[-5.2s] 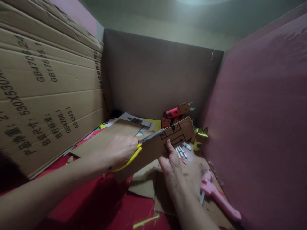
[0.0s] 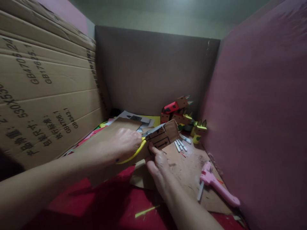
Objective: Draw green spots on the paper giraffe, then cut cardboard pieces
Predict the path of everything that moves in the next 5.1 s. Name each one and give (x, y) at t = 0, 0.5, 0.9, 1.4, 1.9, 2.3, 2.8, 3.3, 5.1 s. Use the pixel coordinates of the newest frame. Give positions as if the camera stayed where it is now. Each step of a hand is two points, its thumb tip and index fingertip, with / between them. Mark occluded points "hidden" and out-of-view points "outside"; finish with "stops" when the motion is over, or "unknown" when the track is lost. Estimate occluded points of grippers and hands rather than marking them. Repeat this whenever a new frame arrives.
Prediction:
yellow and red scissors: (143, 140) (144, 139) (145, 137) (146, 136) (149, 134) (148, 134) (150, 132) (137, 122) (130, 145)
cardboard strip with printed symbols: (136, 157) (134, 158) (136, 159) (132, 161) (130, 161) (129, 161) (128, 159) (125, 160) (152, 155)
right hand: (148, 144)/(152, 138) (158, 137)/(155, 136) (153, 139)/(154, 136) (151, 140)/(152, 136) (150, 141)/(153, 137) (150, 141)/(153, 136) (149, 141)/(152, 136) (152, 139)/(151, 138) (156, 141)/(157, 137)

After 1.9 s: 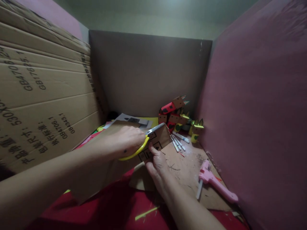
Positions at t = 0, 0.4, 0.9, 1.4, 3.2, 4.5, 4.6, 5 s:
yellow and red scissors: (146, 136) (145, 136) (147, 134) (134, 124) (128, 148) (111, 141) (110, 142) (123, 145)
cardboard strip with printed symbols: (129, 164) (127, 163) (126, 162) (123, 163) (151, 157) (168, 140) (158, 133) (165, 136)
left hand: (135, 143)/(134, 146) (135, 141)/(134, 143) (139, 140)/(138, 143) (134, 129)/(130, 132) (131, 166)/(135, 159) (123, 135)/(121, 138) (124, 136)/(123, 139) (135, 144)/(136, 146)
right hand: (148, 142)/(150, 138) (148, 143)/(151, 138) (147, 142)/(150, 138) (149, 141)/(149, 139) (154, 142)/(154, 139) unknown

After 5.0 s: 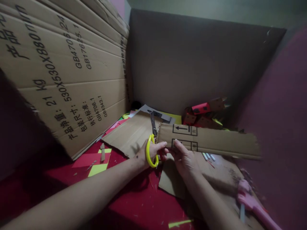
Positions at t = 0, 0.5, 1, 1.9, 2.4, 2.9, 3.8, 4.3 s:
yellow and red scissors: (154, 139) (157, 143) (159, 146) (159, 145) (159, 144) (158, 144) (156, 142) (142, 135)
cardboard strip with printed symbols: (207, 141) (230, 138) (217, 143) (215, 143) (213, 143) (210, 143) (205, 146) (202, 146)
right hand: (175, 140)/(174, 141) (194, 128)/(194, 128) (186, 132)/(187, 135) (184, 132)/(186, 134) (182, 131)/(184, 134) (179, 134)/(180, 136) (173, 140)/(174, 141) (171, 141)/(173, 142)

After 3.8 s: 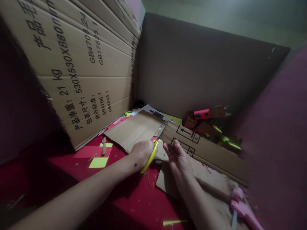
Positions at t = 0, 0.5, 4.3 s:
yellow and red scissors: (156, 141) (144, 134) (153, 141)
cardboard strip with printed symbols: (205, 149) (202, 149) (199, 140)
left hand: (154, 147)/(153, 153) (151, 135)/(150, 142) (150, 146)/(148, 149)
right hand: (174, 141)/(175, 143) (172, 142)/(174, 143) (181, 145)/(185, 143)

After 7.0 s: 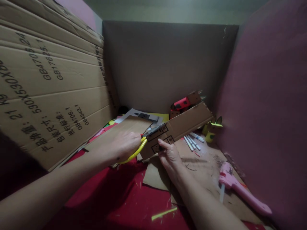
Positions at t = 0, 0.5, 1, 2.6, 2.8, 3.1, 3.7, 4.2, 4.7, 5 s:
yellow and red scissors: (143, 138) (141, 140) (141, 139) hidden hidden (139, 137) (139, 129) (148, 124) (136, 125) (142, 130)
cardboard strip with printed symbols: (175, 130) (176, 130) (176, 131) (174, 131) (174, 131) (171, 133) (169, 134) (166, 134) (156, 134) (157, 135)
left hand: (133, 149)/(135, 151) (131, 151)/(133, 152) (132, 143)/(132, 145) unknown
right hand: (158, 141)/(163, 137) (159, 139)/(164, 135) (159, 140)/(162, 136) (173, 127)/(169, 127) (172, 127)/(170, 127) (172, 129)/(171, 132) (174, 128)/(170, 129) (175, 128)/(164, 128) (184, 126)/(182, 126) (186, 127)/(182, 128)

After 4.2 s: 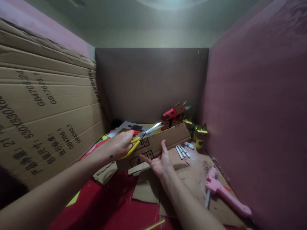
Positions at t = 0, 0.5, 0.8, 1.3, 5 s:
yellow and red scissors: (137, 138) (126, 140) (132, 144) (138, 145) hidden
cardboard strip with printed symbols: (155, 146) (146, 147) (147, 147) (146, 150) (140, 160)
left hand: (135, 143)/(134, 141) (127, 144)/(127, 142) (124, 150)/(124, 152) (130, 151)/(129, 152) unknown
right hand: (163, 139)/(153, 140) (171, 137)/(170, 137) (173, 138)/(170, 139) (172, 139)/(168, 139) (166, 142)/(160, 143)

